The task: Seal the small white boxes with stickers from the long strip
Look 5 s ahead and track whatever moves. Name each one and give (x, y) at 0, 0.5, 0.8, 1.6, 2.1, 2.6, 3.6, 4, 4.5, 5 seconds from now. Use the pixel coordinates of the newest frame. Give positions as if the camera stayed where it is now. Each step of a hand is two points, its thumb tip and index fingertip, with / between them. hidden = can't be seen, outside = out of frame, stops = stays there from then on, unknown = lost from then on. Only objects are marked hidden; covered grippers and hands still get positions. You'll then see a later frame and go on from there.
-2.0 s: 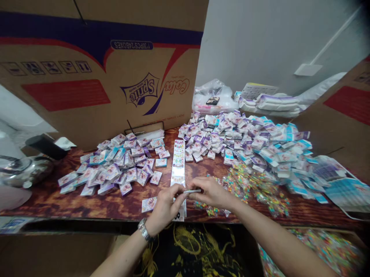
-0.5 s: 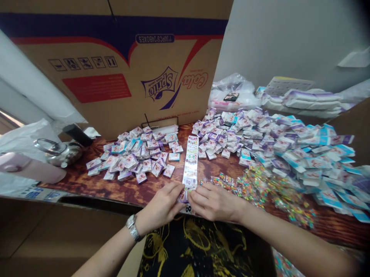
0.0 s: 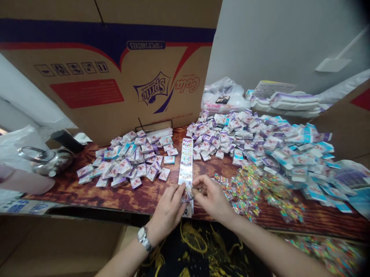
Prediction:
small white and purple box: (186, 196) (189, 194) (193, 197) (193, 194) (194, 190) hidden hidden hidden hidden hidden
colorful sticker strip: hidden hidden hidden hidden hidden (187, 176) (185, 175) (179, 203) (183, 191) (183, 191)
left hand: (183, 202)/(187, 184) (187, 198)/(189, 180) (192, 201)/(196, 186) (192, 198)/(193, 182) (192, 197)/(191, 178) (161, 156)/(156, 140) (191, 194)/(193, 190) (181, 178)/(186, 176) (193, 193)/(194, 188) (184, 185)/(189, 189)
right hand: (193, 189)/(194, 187) (199, 193)/(194, 189) (202, 194)/(197, 190) (199, 188)/(196, 186) (200, 197)/(195, 183) (214, 170)/(210, 160) (187, 166)/(183, 164) (194, 228)/(180, 227) (194, 193)/(183, 185) (190, 195)/(182, 192)

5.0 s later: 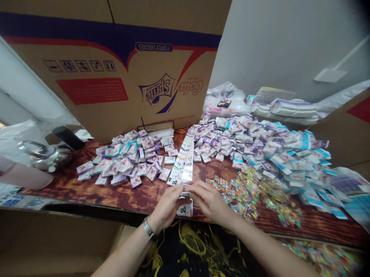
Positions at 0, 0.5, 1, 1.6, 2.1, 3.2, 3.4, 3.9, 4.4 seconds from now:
colorful sticker strip: (186, 191) (189, 191) (206, 177) (201, 181) (203, 164) (186, 144) (187, 147) (213, 140) (230, 153)
stack of long sticker strips: (183, 167) (183, 167) (188, 169) (187, 172) (188, 173) (188, 174) (188, 177) (189, 175) (189, 173)
left hand: (186, 185)/(190, 189) (187, 198)/(186, 189) (189, 189)/(189, 179) (188, 196)/(189, 183) (179, 191)/(190, 180) (194, 210)/(201, 201) (196, 216)/(201, 209) (194, 216)/(199, 207) (215, 150)/(210, 147)
right hand: (192, 195)/(184, 192) (189, 198)/(186, 189) (208, 175)/(206, 177) (202, 184)/(201, 182) (200, 163)/(200, 165) (185, 145)/(187, 148) (186, 149)/(189, 152) (211, 140)/(213, 143) (226, 156)/(228, 159)

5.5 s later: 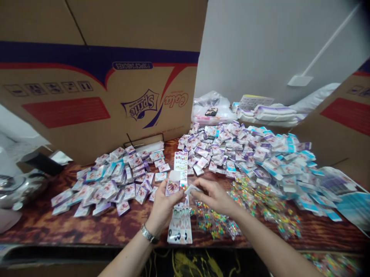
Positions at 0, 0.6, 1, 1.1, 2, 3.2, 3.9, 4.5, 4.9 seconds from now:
small white and purple box: (173, 187) (168, 199) (170, 215) (170, 215) (174, 210) (185, 207) (182, 210) (180, 207) (181, 206)
colorful sticker strip: (190, 189) (188, 193) (180, 202) (180, 201) (181, 203) hidden hidden hidden hidden
small clear packet of colorful beads: hidden hidden (184, 197) (184, 197) (179, 205) hidden hidden hidden hidden
left hand: (186, 190)/(178, 181) (177, 199)/(176, 190) (169, 195)/(180, 215) (169, 194)/(180, 217) (179, 211)/(178, 198) (180, 213)/(186, 197) (180, 214)/(183, 201) (178, 213)/(176, 195) (178, 212)/(178, 194)
right hand: (193, 192)/(193, 193) (190, 195)/(189, 194) (192, 203)/(183, 206) (192, 207)/(182, 211) (186, 199)/(185, 194) (190, 202)/(188, 194) (189, 208)/(185, 198) (184, 205)/(180, 201) (187, 209)/(179, 200)

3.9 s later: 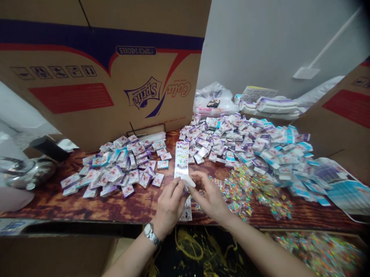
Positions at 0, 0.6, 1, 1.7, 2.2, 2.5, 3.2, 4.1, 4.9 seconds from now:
colorful sticker strip: hidden hidden hidden hidden hidden (179, 180) (181, 180) (181, 184) (182, 196)
left hand: (182, 194)/(186, 182) (180, 193)/(179, 177) (180, 193)/(180, 176) (185, 193)/(181, 175) (181, 195)/(179, 177) (141, 156)/(135, 142) (185, 211)/(188, 198) (181, 207)/(186, 200) (178, 190)/(187, 189)
right hand: (191, 188)/(188, 179) (186, 185)/(183, 182) (189, 188)/(182, 180) (190, 187)/(189, 176) (186, 193)/(183, 181) (188, 174)/(184, 161) (180, 180)/(178, 169) (180, 179)/(177, 169) (189, 183)/(182, 179)

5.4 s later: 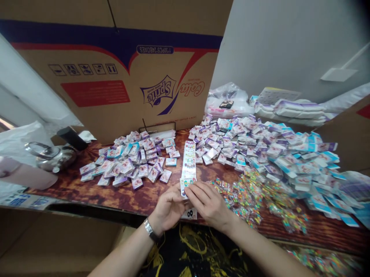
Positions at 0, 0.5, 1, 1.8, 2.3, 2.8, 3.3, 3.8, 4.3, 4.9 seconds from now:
small white and purple box: hidden hidden hidden (210, 158) (193, 184) (182, 191) (181, 192) (186, 196) (188, 197) (193, 196)
colorful sticker strip: (187, 188) (190, 194) (193, 174) (214, 154) (206, 179) (214, 188) (202, 195) (195, 192) (195, 196) (197, 192)
left hand: (188, 196)/(191, 186) (188, 194)/(193, 191) (188, 185)/(183, 178) (197, 190)/(196, 184) (203, 191)/(195, 174) (189, 190)/(184, 177) (187, 196)/(183, 179) (191, 202)/(192, 187) stops
right hand: (193, 202)/(184, 193) (190, 194)/(190, 190) (197, 174)/(197, 176) (212, 158)/(213, 158) (206, 178)/(205, 181) (214, 188)/(214, 190) (204, 194)/(206, 193) (207, 198)/(199, 198) (202, 200)/(193, 196) (198, 193)/(199, 184)

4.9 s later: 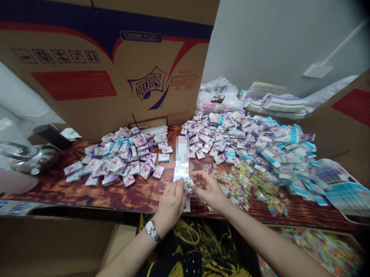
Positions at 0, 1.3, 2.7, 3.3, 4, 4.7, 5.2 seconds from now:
colorful sticker strip: hidden hidden (182, 173) (181, 175) (176, 188) (177, 187) (179, 187)
left hand: (183, 194)/(186, 179) (182, 194)/(187, 180) (179, 180)/(180, 167) (186, 201)/(188, 189) (172, 174)/(181, 177) (183, 204)/(183, 188) (176, 183)/(184, 185)
right hand: (191, 186)/(191, 177) (192, 188)/(186, 184) (183, 171)/(182, 155) (182, 166)/(180, 165) (189, 195)/(179, 191) (184, 202)/(174, 196) (183, 188)/(179, 184)

